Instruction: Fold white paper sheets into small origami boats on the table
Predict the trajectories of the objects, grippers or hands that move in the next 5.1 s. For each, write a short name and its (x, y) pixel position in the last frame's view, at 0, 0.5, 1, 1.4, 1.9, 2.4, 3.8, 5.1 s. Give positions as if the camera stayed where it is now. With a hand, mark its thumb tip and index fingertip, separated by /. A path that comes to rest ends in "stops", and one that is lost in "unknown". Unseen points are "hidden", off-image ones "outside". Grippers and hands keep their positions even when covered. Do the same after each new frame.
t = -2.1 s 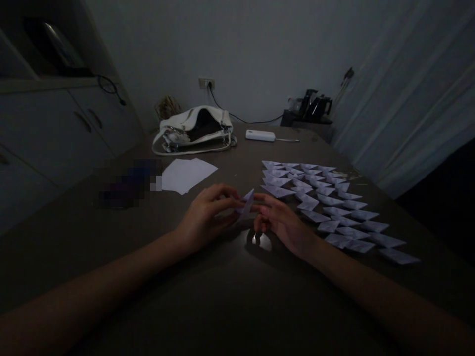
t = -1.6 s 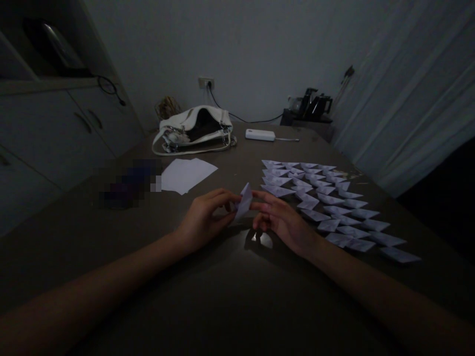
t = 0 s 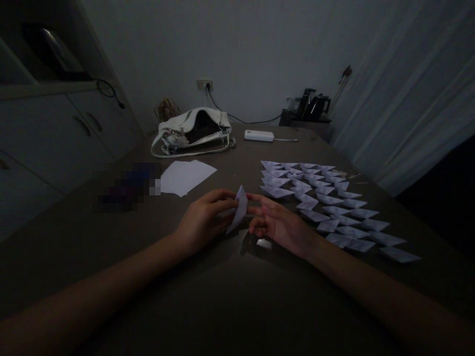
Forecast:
white origami paper boat: (239, 209) (241, 211) (243, 209) (243, 209) (241, 210) (241, 210) (245, 211) (250, 226)
left hand: (233, 214)/(241, 207) (236, 216)/(243, 206) (238, 219)/(244, 203) (237, 218)/(244, 205) (235, 216)/(239, 209) (236, 217)/(241, 207) (239, 213)/(248, 206) (245, 228)/(251, 211)
right hand: (260, 208)/(245, 197) (260, 207)/(245, 198) (260, 206)/(246, 199) (260, 207)/(247, 200) (261, 206)/(245, 198) (260, 208)/(245, 198) (258, 211)/(249, 200) (247, 232)/(244, 206)

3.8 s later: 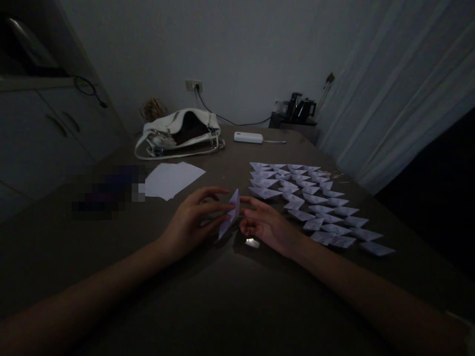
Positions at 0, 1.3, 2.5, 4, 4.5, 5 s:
white origami paper boat: (232, 214) (237, 229) (232, 233) (236, 225) (235, 227) (238, 220)
left hand: (226, 216)/(235, 209) (232, 231)/(238, 213) (230, 231)/(235, 219) (235, 223)/(234, 209) (234, 220)/(231, 212) (237, 224)/(234, 214)
right hand: (244, 214)/(236, 203) (233, 235)/(232, 209) (234, 236)/(228, 210) (240, 220)/(233, 210) (240, 222)/(230, 208) (236, 224)/(234, 207)

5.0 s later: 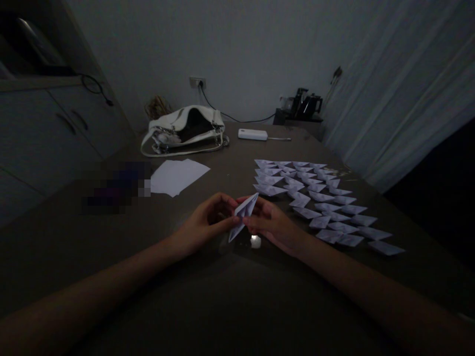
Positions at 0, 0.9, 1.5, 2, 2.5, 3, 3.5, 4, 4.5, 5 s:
white origami paper boat: (243, 217) (241, 219) (240, 220) (240, 224) (243, 227) (243, 226) (244, 227) (242, 227) (242, 223) (241, 223)
left hand: (242, 220)/(238, 210) (240, 220)/(238, 210) (242, 221)/(239, 213) (244, 226)/(239, 217) (247, 231)/(243, 226) (246, 230)/(242, 226) (247, 230)/(244, 228) (246, 231)/(241, 228) (243, 217)/(239, 223) (241, 214)/(238, 224)
right hand: (241, 221)/(239, 204) (248, 207)/(240, 202) (250, 203)/(239, 205) (253, 199)/(242, 203) (248, 210)/(245, 206) (248, 210)/(247, 202) (248, 208)/(245, 204) (251, 200)/(239, 210) (251, 207)/(240, 204) (242, 221)/(239, 205)

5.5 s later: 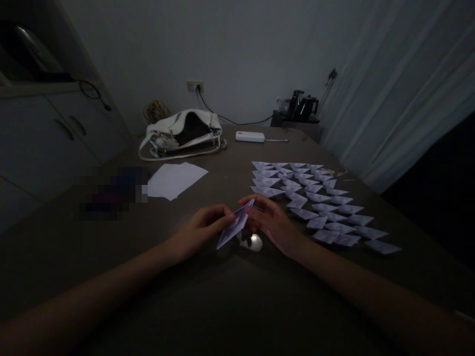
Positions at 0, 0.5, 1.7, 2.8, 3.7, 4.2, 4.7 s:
white origami paper boat: (236, 224) (233, 224) (237, 206) hidden (269, 205) stops
left hand: (238, 216)/(232, 228) (236, 211)/(229, 226) (231, 204)/(232, 208) (228, 202)/(231, 209) (230, 204)/(232, 210) stops
right hand: (245, 210)/(242, 205) (250, 202)/(248, 205) (253, 197)/(256, 201) unknown

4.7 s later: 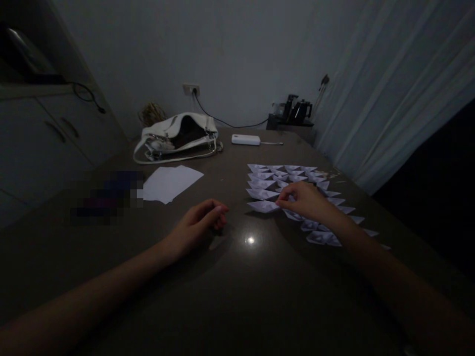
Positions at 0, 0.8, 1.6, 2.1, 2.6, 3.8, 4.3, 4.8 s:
right hand: (278, 202)/(279, 204) (272, 197)/(270, 195) (272, 198)/(270, 197) (272, 198)/(271, 197) (274, 197)/(272, 196) (280, 193)/(277, 193) (280, 192)/(277, 192) (275, 193)/(268, 196)

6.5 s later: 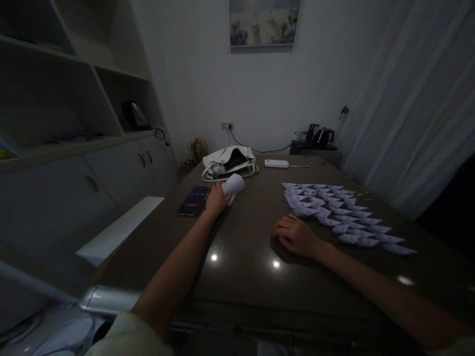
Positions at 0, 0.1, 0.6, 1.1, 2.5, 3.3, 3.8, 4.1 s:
white paper sheet: (233, 185) (236, 188) (251, 196) (251, 196) (238, 198) (271, 234) (273, 219) (276, 213)
left hand: (230, 194)/(223, 184) (231, 194)/(223, 184) (230, 199)/(226, 195) (232, 202)/(226, 194) (246, 204)/(246, 202) (296, 241)/(287, 240) (263, 205)/(258, 190) (268, 207)/(263, 206)
right hand: (282, 233)/(277, 237) (281, 232)/(276, 236) (283, 230)/(277, 234) (283, 230)/(277, 234) (283, 229)/(277, 233) (280, 235)/(276, 231) (288, 223)/(277, 205) (295, 217)/(283, 200)

